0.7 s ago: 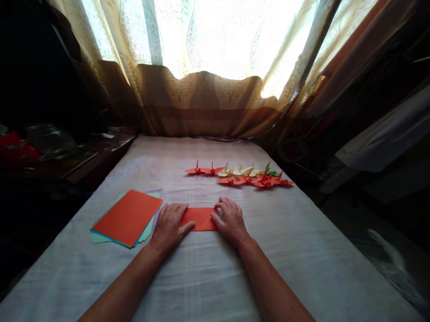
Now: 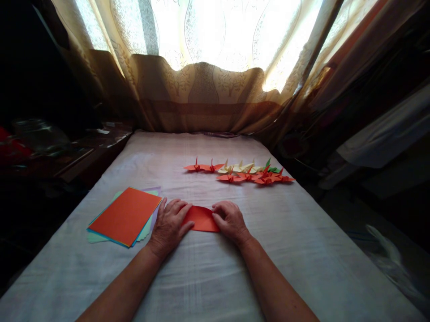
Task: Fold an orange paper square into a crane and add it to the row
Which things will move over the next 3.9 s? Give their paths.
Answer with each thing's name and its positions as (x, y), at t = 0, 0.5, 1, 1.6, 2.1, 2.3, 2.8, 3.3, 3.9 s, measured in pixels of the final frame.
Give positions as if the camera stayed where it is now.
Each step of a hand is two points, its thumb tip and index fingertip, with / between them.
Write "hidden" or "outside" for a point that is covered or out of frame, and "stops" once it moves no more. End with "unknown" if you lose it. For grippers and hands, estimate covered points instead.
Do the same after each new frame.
creased orange paper square: (200, 219) (199, 220) (200, 223) (208, 216) (199, 231) (199, 231) (199, 227) (199, 217) (197, 214)
left hand: (191, 220)/(191, 206) (189, 215)/(192, 203) (190, 214)/(193, 214) (184, 216)/(190, 216) (178, 235)/(185, 232) (178, 238)/(184, 236) (179, 240)/(188, 238) (186, 228)/(194, 217) (209, 249)/(207, 221)
right hand: (216, 215)/(214, 214) (216, 209)/(214, 206) (212, 211)/(212, 208) (232, 204)/(228, 202) (229, 229)/(214, 214) (224, 228)/(212, 218) (221, 236)/(214, 234) (215, 215)/(215, 209) (214, 211)/(215, 203)

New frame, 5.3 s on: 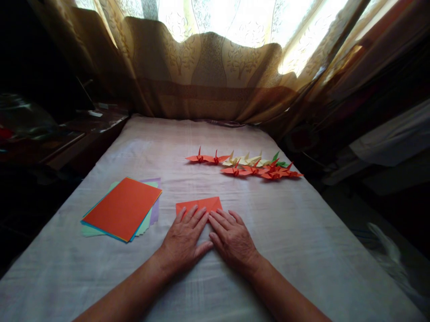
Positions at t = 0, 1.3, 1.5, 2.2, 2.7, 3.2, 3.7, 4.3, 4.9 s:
creased orange paper square: (200, 207) (199, 211) (200, 211) (202, 207) (198, 211) (203, 211) (202, 212) (201, 216) (191, 202)
left hand: (213, 243)/(210, 216) (192, 252)/(196, 225) (180, 257)/(186, 227) (175, 253)/(185, 227) (173, 245)/(181, 229) (193, 215)/(192, 202) (191, 216)/(191, 202) (190, 212)/(190, 205) (181, 205)/(181, 198)
right hand: (211, 232)/(206, 217) (223, 232)/(219, 217) (223, 232)/(219, 217) (184, 232)/(183, 211) (216, 229)/(217, 206) (220, 225)/(221, 203) (220, 226)/(220, 207) (221, 225)/(221, 206) (221, 214)/(226, 192)

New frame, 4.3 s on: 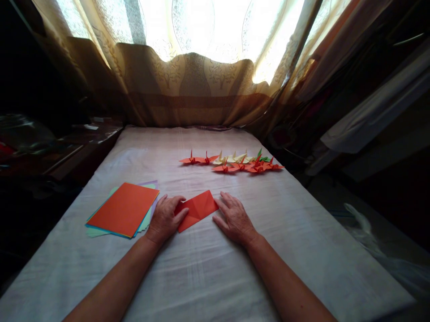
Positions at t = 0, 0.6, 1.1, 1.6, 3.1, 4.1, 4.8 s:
creased orange paper square: (196, 210) (186, 198) (186, 204) (190, 202) (197, 202) stops
left hand: (186, 208)/(186, 201) (177, 200)/(177, 195) (181, 203)/(179, 195) (179, 208)/(176, 188) (190, 218)/(188, 220) (204, 230)/(209, 221) (204, 230)/(209, 219)
right hand: (215, 217)/(214, 200) (214, 206)/(216, 185) (196, 204)/(188, 193) (205, 201)/(201, 206) (216, 220)/(217, 225) (221, 217)/(220, 220) (225, 219)/(221, 221)

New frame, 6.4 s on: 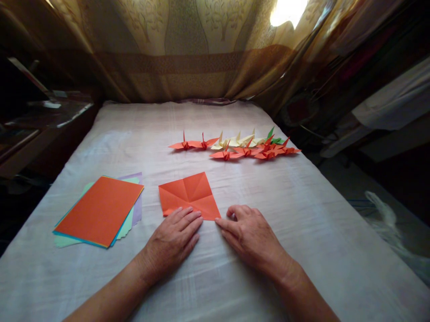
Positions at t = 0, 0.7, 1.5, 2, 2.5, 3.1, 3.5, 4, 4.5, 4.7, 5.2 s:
creased orange paper square: (188, 197) (188, 197) (189, 198) (187, 199) (190, 198) (193, 201) (193, 208) (189, 207) (186, 205) stops
left hand: (197, 235)/(204, 221) (197, 234)/(205, 221) (175, 236)/(185, 219) (164, 230)/(166, 218) (199, 238)/(199, 216) (186, 223)/(188, 209) (190, 221)/(191, 202) (182, 236)/(186, 228) (178, 241)/(185, 227) (175, 242)/(184, 223) (170, 241)/(191, 233)
right hand: (221, 231)/(214, 225) (219, 232)/(210, 223) (213, 231)/(209, 226) (214, 228)/(209, 226) (225, 212)/(214, 209) (213, 191)/(212, 192) (213, 215)/(208, 217) (209, 203)/(207, 203) (194, 196)/(195, 196) stops

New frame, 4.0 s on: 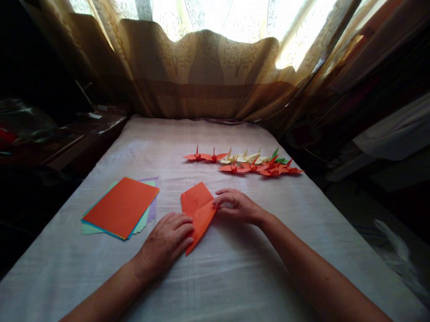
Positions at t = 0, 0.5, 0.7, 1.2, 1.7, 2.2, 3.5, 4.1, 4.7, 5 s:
left hand: (190, 237)/(195, 231) (186, 242)/(193, 230) (184, 243)/(193, 226) (179, 241)/(199, 236) (190, 242)/(196, 238) (190, 245)/(201, 232) (190, 231)/(198, 229) stops
right hand: (217, 210)/(215, 210) (203, 202)/(204, 203) (202, 202)/(205, 202) (202, 200)/(204, 202) (202, 200)/(205, 202) (202, 199)/(205, 202) (196, 247)/(190, 239) (197, 253)/(190, 248) (196, 264)/(187, 258) (206, 243)/(196, 235)

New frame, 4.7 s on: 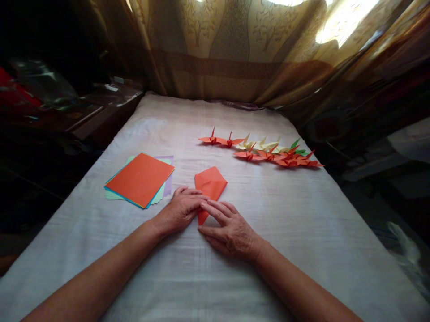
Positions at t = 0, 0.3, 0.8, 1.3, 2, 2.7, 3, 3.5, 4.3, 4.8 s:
left hand: (201, 207)/(211, 206) (202, 207)/(210, 208) (200, 208)/(202, 209) (200, 221)/(203, 212) (201, 220)/(208, 210) (205, 222)/(210, 210) (204, 221)/(211, 210) (202, 222)/(210, 210) (190, 186)/(189, 179) (200, 211)/(202, 213)
right hand: (207, 236)/(199, 231) (218, 219)/(209, 211) (212, 221)/(204, 214) (210, 222)/(204, 214) (219, 213)/(214, 192) (217, 203)/(211, 186) (217, 194)/(212, 178) (213, 182)/(208, 170) (209, 208)/(210, 187) (236, 187)/(232, 178)

